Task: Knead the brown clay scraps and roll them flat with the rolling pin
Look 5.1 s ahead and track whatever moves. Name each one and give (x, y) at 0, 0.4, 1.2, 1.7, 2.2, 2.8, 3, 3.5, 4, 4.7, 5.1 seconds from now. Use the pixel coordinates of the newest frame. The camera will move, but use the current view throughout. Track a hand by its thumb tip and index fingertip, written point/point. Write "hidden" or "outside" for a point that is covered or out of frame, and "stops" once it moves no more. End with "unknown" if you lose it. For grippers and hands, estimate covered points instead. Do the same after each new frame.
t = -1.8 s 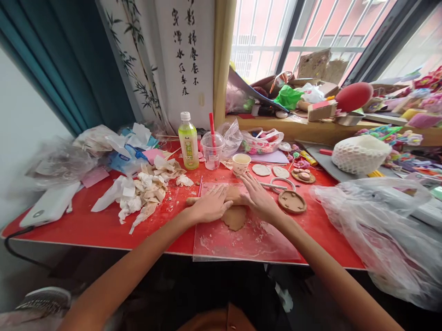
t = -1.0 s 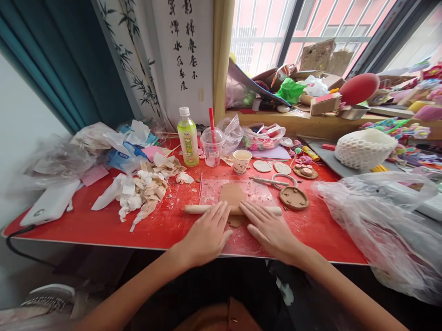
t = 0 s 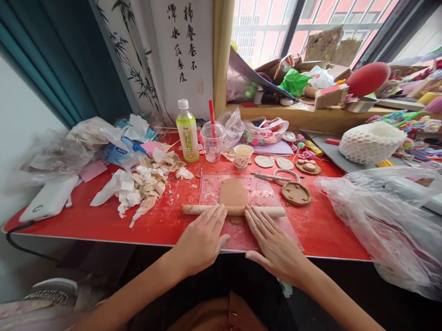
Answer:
wooden rolling pin: (234, 211) (233, 194) (233, 201) (233, 192) (235, 202) (232, 185) (232, 183) (233, 179) (233, 178) (233, 182) (233, 189)
left hand: (227, 236)/(229, 212) (227, 196)/(226, 180) (223, 208)/(226, 192) (228, 193)/(226, 178) (223, 214)/(226, 200) (225, 178)/(222, 167) (224, 173)/(222, 163) (222, 165)/(217, 167) (220, 161)/(214, 162) (221, 172)/(217, 173) (223, 188)/(225, 175)
right hand: (246, 250)/(246, 213) (237, 201)/(239, 177) (240, 226)/(239, 196) (240, 199)/(239, 178) (248, 229)/(244, 201) (239, 181)/(241, 161) (239, 174)/(243, 154) (256, 150)/(268, 137) (259, 147)/(273, 135) (250, 161)/(262, 144) (247, 184)/(250, 167)

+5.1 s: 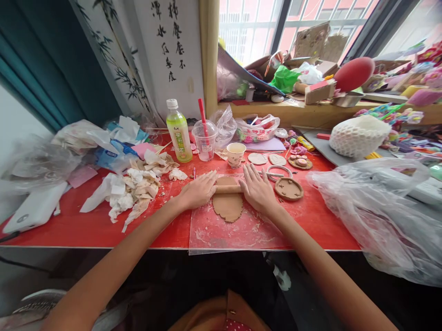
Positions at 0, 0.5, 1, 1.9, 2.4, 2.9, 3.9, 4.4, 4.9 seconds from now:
wooden rolling pin: (227, 188) (227, 207) (227, 191) (227, 195) (227, 191) (227, 191) (232, 214) (232, 217) (227, 196)
left hand: (217, 187)/(218, 175) (212, 220)/(219, 208) (217, 190)/(217, 176) (214, 201)/(214, 186) (217, 191)/(214, 175) (213, 193)/(214, 178) (231, 197)/(229, 179) (229, 203)/(229, 184) (217, 158)/(218, 159)
right hand: (241, 182)/(243, 166) (255, 225)/(247, 203) (236, 189)/(241, 169) (239, 212)/(239, 186) (237, 194)/(237, 175) (241, 198)/(239, 175) (241, 211)/(240, 185) (242, 222)/(244, 192) (238, 170)/(245, 149)

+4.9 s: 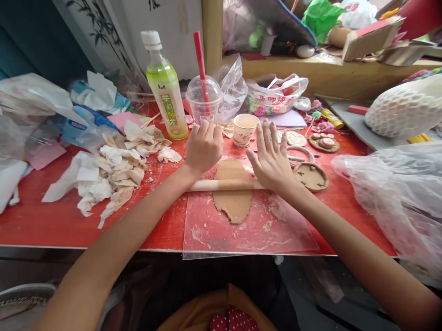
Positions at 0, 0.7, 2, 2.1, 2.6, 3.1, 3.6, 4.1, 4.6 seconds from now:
wooden rolling pin: (231, 185) (239, 229) (231, 183) (231, 183) (235, 197) (236, 199) (236, 195) (230, 170) (230, 172)
left hand: (221, 134)/(221, 135) (244, 231)/(240, 195) (225, 136)/(226, 118) (224, 136)/(225, 121) (226, 181)/(224, 159) (228, 193)/(226, 170) (226, 185)/(222, 161) (219, 140)/(217, 120) (224, 150)/(220, 146)
right hand: (248, 151)/(260, 122) (257, 261)/(264, 213) (247, 158)/(260, 126) (248, 160)/(261, 129) (250, 199)/(260, 164) (247, 212)/(254, 174) (245, 201)/(252, 164) (242, 151)/(255, 121) (239, 156)/(249, 125)

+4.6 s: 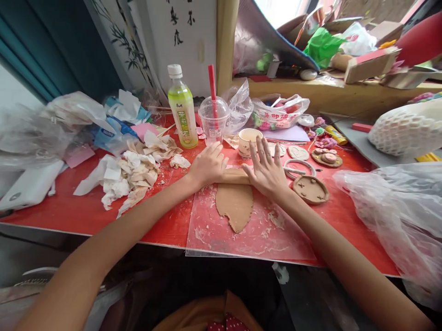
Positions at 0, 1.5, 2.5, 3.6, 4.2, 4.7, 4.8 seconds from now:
left hand: (229, 158)/(226, 154) (229, 176)/(226, 158) (230, 151)/(226, 154) (233, 169)/(231, 155) (236, 159)/(234, 149) (234, 168)/(233, 155) (235, 162)/(233, 149)
right hand: (243, 165)/(253, 138) (242, 183)/(248, 155) (246, 156)/(244, 159) (239, 188)/(241, 165) (238, 174)/(239, 154) (244, 177)/(244, 158) (242, 169)/(243, 154)

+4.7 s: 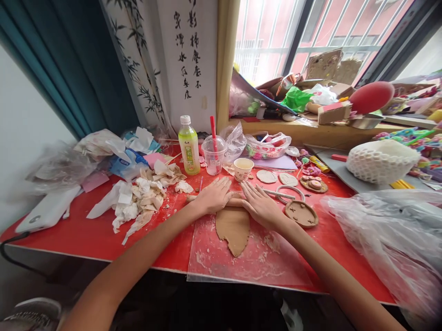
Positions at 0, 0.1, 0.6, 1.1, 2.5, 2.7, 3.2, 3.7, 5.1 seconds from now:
wooden rolling pin: (233, 201) (232, 200) (231, 217) (232, 218) (232, 223) (233, 226) (236, 252) (233, 222) (231, 215)
left hand: (232, 195)/(231, 183) (232, 189)/(231, 177) (231, 225)/(233, 206) (229, 232)/(232, 215) unknown
right hand: (241, 203)/(240, 185) (239, 196)/(239, 182) (246, 242)/(242, 213) (253, 252)/(246, 221) (240, 213)/(241, 190) (242, 219)/(242, 196) (249, 292)/(249, 248) (240, 213)/(242, 189) (241, 204)/(245, 180)

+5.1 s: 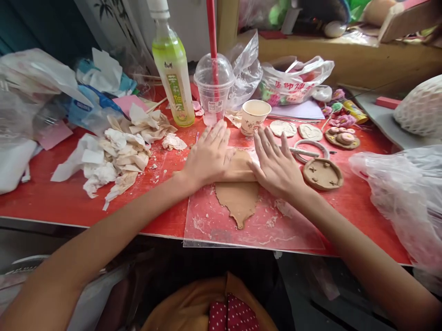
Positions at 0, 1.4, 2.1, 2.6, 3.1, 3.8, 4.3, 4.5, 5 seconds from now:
wooden rolling pin: (235, 176) (235, 174) (235, 190) (235, 158) (236, 192) (236, 192) (235, 178) (235, 172) (235, 170)
left hand: (236, 152)/(234, 130) (231, 154)/(229, 134) (233, 202)/(236, 176) (231, 132)/(234, 111) (226, 215)/(232, 186) (225, 219)/(236, 193) (227, 185)/(231, 165) (226, 176)/(233, 158) (223, 175)/(235, 164)
right hand: (249, 162)/(257, 129) (249, 167)/(255, 134) (253, 210)/(257, 175) (247, 138)/(258, 106) (257, 224)/(255, 189) (258, 229)/(257, 192) (255, 189)/(251, 161) (250, 181)/(247, 154) unknown

